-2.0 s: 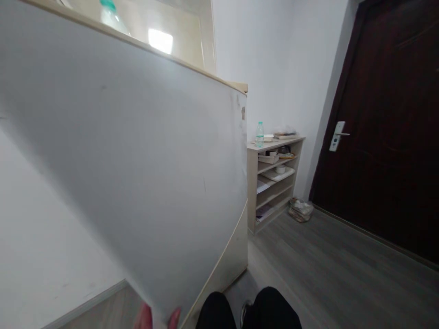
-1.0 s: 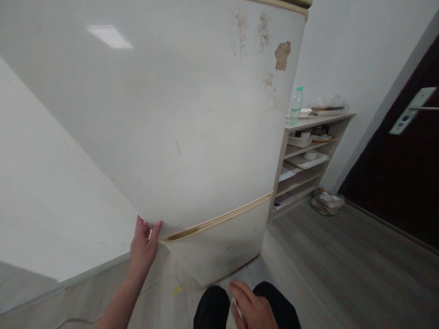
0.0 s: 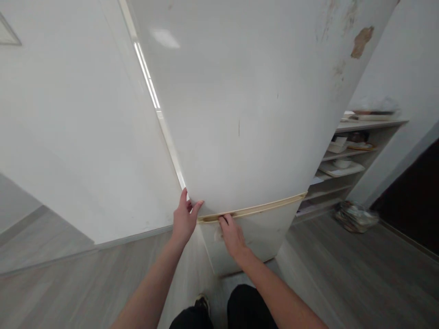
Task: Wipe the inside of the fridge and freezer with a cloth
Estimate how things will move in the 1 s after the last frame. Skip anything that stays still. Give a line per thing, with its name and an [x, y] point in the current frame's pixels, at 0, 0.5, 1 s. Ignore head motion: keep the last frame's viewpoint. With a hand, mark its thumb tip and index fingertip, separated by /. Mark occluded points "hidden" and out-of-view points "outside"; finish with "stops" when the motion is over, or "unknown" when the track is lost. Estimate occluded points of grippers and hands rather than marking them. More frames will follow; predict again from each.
cream lower freezer door: [252, 239] [254, 240] [265, 263]
white cleaning cloth: [218, 235] [222, 244] [263, 311]
right hand: [224, 224]/[217, 220] [229, 235]/[221, 232] [269, 295]/[258, 287]

